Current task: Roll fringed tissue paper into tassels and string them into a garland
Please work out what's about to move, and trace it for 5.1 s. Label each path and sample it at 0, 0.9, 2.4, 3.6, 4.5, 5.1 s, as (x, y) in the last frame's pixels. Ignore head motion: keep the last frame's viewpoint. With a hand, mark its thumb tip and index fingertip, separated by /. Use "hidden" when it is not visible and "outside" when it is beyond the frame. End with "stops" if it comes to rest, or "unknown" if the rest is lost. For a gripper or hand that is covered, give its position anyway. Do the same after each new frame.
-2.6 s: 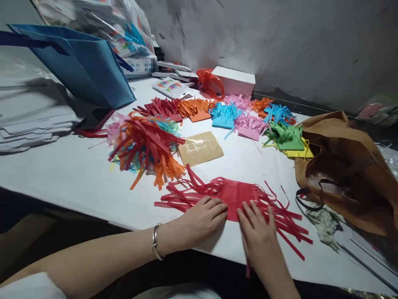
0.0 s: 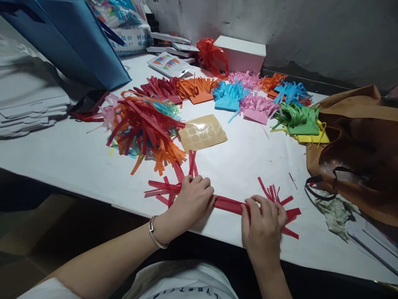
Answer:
red fringed tissue sheet: (228, 204) (229, 205) (228, 206) (257, 262) outside (311, 230)
left hand: (215, 193)/(209, 198) (215, 195)/(210, 199) (218, 201)/(216, 206) (263, 268)/(253, 261) (322, 262)/(313, 268) (329, 162)/(330, 168)
right hand: (245, 205)/(244, 201) (247, 206)/(247, 213) (244, 207)/(241, 211) (271, 252)/(263, 252) (317, 272)/(300, 278) (329, 222)/(311, 218)

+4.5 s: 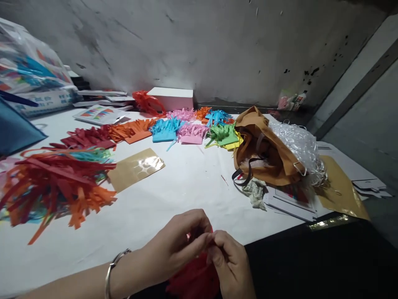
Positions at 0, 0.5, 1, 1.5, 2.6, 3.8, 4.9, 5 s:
red fringed tissue sheet: (196, 274) (230, 218) (228, 217) (226, 233) (198, 239) (200, 243) (200, 233) (199, 231)
left hand: (210, 233)/(208, 243) (243, 159)/(244, 163) (244, 159)/(245, 159) (211, 181)/(213, 180) (179, 183)/(181, 183) (189, 191)/(190, 193) unknown
right hand: (213, 245)/(206, 258) (244, 203)/(236, 206) (241, 204)/(234, 208) (241, 206)/(237, 208) (201, 213)/(199, 214) (201, 214)/(198, 215) (206, 219)/(199, 219) (206, 220)/(199, 219)

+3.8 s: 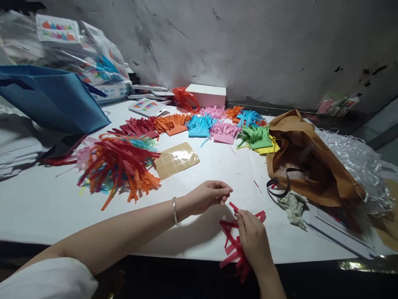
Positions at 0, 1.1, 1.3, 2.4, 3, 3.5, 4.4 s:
red fringed tissue sheet: (237, 245) (235, 235) (233, 232) (248, 242) (215, 252) (216, 252) (221, 254)
right hand: (239, 216)/(233, 215) (240, 221)/(234, 219) (239, 222)/(233, 219) (261, 222)/(254, 218) (221, 233)/(215, 237) (223, 239)/(213, 244) (227, 240)/(222, 250)

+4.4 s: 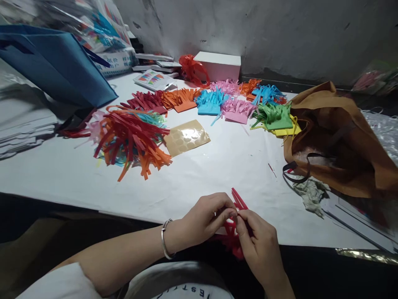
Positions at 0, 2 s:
red fringed tissue sheet: (233, 233) (229, 219)
left hand: (233, 211)/(233, 218) (214, 216)/(221, 216)

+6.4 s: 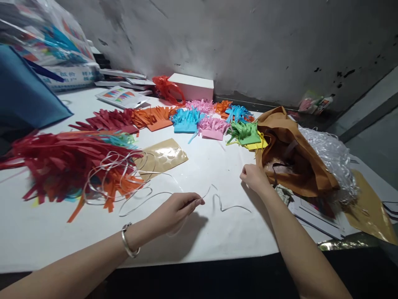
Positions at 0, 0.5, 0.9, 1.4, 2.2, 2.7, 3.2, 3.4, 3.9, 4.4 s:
thin white string: (177, 196) (170, 199) (166, 198) (159, 199) (168, 201) stops
left hand: (202, 202)/(203, 209) (200, 209)/(206, 214) (184, 201)/(190, 206) (189, 217)/(194, 226) (195, 234)/(207, 232) (198, 243)/(206, 236) (196, 247)/(191, 251) (197, 239)/(192, 248) (195, 235)/(194, 242) (192, 237)/(189, 250)
right hand: (238, 173)/(240, 174) (219, 215)/(217, 216) (206, 197)/(199, 202) (198, 216)/(199, 220) (200, 241)/(201, 254) (198, 246)/(202, 259) (201, 254)/(201, 226) (197, 253)/(192, 239) (202, 252)/(199, 255) (200, 250)/(200, 264)

